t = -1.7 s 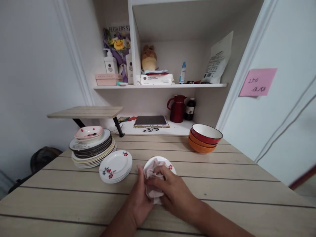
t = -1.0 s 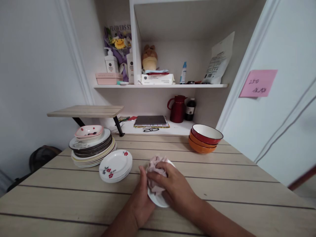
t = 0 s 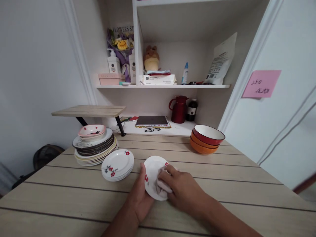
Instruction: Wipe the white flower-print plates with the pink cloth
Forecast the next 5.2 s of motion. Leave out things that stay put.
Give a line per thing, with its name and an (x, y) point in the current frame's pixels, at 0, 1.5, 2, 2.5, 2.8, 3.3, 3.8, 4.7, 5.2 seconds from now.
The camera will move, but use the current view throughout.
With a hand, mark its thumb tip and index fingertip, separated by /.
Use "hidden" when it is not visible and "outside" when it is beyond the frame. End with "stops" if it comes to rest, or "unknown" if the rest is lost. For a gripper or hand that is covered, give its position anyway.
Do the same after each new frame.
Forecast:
white flower-print plate: (159, 178) (164, 183) (160, 179) (161, 181) (163, 179) (162, 181) (163, 181) (167, 184) (164, 182)
pink cloth: (164, 182) (158, 183) (159, 191) (164, 167) (156, 178) (165, 193) (170, 178) (159, 189) (168, 194)
left hand: (145, 163)/(160, 160) (151, 166)/(166, 166) (149, 165)/(165, 168) (148, 165)/(162, 163) (147, 165)/(167, 167) (147, 166)/(165, 166) (148, 166)/(164, 164) (150, 167)/(171, 170) (150, 166)/(169, 167)
right hand: (171, 192)/(159, 182) (163, 190)/(152, 178) (163, 190)/(157, 176) (173, 176)/(166, 172) (162, 196)/(153, 185) (172, 196)/(168, 188) (178, 184)/(171, 178) (168, 193)/(158, 180) (176, 195)/(171, 191)

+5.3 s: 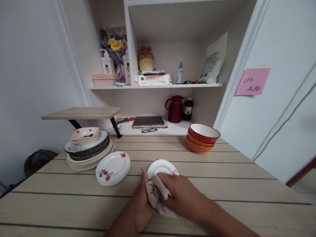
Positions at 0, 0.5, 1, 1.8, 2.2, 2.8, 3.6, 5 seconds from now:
white flower-print plate: (163, 182) (161, 184) (166, 188) (164, 188) (164, 187) (165, 188) (164, 189) (156, 184)
pink cloth: (157, 194) (172, 186) (167, 171) (166, 173) (165, 200) (177, 194) (176, 202) (152, 182)
left hand: (147, 168)/(169, 170) (146, 168)/(163, 166) (148, 169)/(164, 166) (144, 170)/(164, 167) (145, 169)/(169, 170) (145, 169)/(168, 170) (145, 169)/(169, 171) (151, 178)/(150, 167)
right hand: (167, 198)/(161, 192) (177, 185)/(174, 180) (171, 172)/(170, 168) (172, 175)/(170, 170) (172, 199)/(167, 193) (180, 190)/(177, 185) (178, 195)/(177, 192) (165, 167)/(150, 173)

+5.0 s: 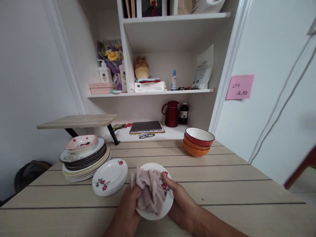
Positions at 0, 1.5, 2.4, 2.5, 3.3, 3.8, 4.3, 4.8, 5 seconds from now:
white flower-print plate: (154, 192) (156, 185) (155, 196) (155, 195) (152, 193) (155, 188) (153, 196) (155, 191) (156, 185)
pink cloth: (150, 190) (162, 194) (157, 190) (157, 191) (164, 201) (156, 199) (159, 197) (156, 191) (158, 187)
left hand: (149, 185)/(148, 174) (157, 202)/(168, 187) (151, 189)/(158, 181) (152, 190)/(160, 181) (160, 195)/(169, 190) (149, 191)/(153, 183) (152, 191)/(158, 182) (153, 190)/(154, 180) (160, 200)/(160, 175)
right hand: (162, 173)/(148, 180) (166, 166)/(154, 175) (162, 169)/(149, 178) (163, 168)/(149, 177) (163, 168)/(151, 180) (166, 165)/(151, 174) (163, 169)/(149, 180) (164, 166)/(150, 174) (167, 163)/(154, 171)

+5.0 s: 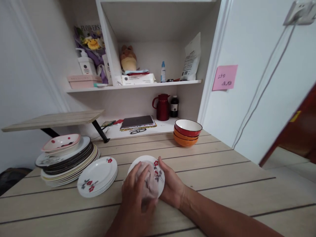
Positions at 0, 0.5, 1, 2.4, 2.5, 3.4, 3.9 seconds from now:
white flower-print plate: (146, 180) (143, 191) (143, 187) (143, 189) (144, 189) (140, 197) (146, 179)
pink cloth: (149, 182) (153, 182) (153, 184) (151, 182) (144, 177) (133, 174) (158, 191)
left hand: (151, 194)/(150, 170) (144, 186)/(150, 175) (146, 187)/(152, 180) (145, 186)/(149, 178) (140, 183)/(142, 175) (132, 178)/(131, 172) (150, 193)/(156, 183)
right hand: (157, 157)/(144, 166) (153, 162)/(142, 175) (154, 161)/(141, 173) (153, 162)/(141, 173) (152, 163)/(139, 172) (151, 166)/(136, 177) (157, 159)/(142, 170)

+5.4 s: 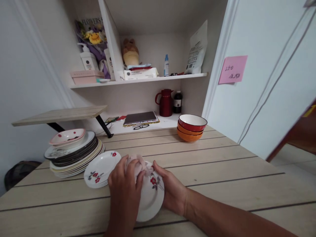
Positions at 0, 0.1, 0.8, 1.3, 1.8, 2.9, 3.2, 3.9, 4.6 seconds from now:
white flower-print plate: (144, 191) (145, 185) (146, 183) (146, 182) (148, 176) (146, 193) (150, 175) (147, 180) (146, 180)
pink cloth: (139, 167) (138, 168) (143, 172) (158, 179) (160, 181) (154, 185) (151, 177) (160, 184) (162, 186)
left hand: (140, 171)/(139, 162) (139, 171)/(137, 165) (142, 173)/(141, 166) (148, 182)/(157, 166) (148, 184)/(157, 171) (147, 177)/(155, 170) (144, 179)/(151, 171) (151, 182)/(157, 172) (155, 183)/(161, 175)
right hand: (153, 161)/(140, 169) (154, 159)/(141, 166) (156, 158)/(142, 165) (155, 158)/(147, 167) (160, 153)/(147, 162) (155, 159)/(141, 171) (160, 152)/(147, 161) (157, 157)/(148, 168) (157, 157)/(149, 168)

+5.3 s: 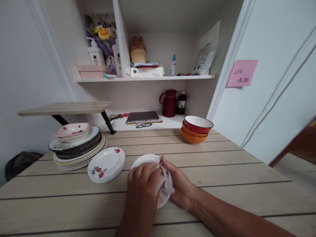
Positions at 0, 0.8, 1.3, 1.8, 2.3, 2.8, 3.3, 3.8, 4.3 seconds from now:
white flower-print plate: (151, 182) (156, 165) (160, 161) (158, 160) (152, 174) (156, 162) stops
pink cloth: (165, 184) (169, 177) (156, 155) (171, 166) (153, 153) (152, 154) (173, 175) (174, 174) (161, 159)
left hand: (157, 180)/(163, 172) (167, 174)/(171, 168) (152, 153)/(155, 147) (171, 171)/(172, 161) (151, 154)/(151, 145) (154, 160)/(152, 146) (172, 179)/(176, 159) (172, 178)/(175, 158) (161, 165)/(164, 150)
right hand: (161, 157)/(151, 167) (167, 148)/(154, 157) (166, 148)/(157, 148) (170, 145)/(158, 152) (164, 149)/(149, 159) (169, 146)/(154, 150) (169, 146)/(154, 157) (169, 146)/(154, 157) (168, 146)/(154, 151)

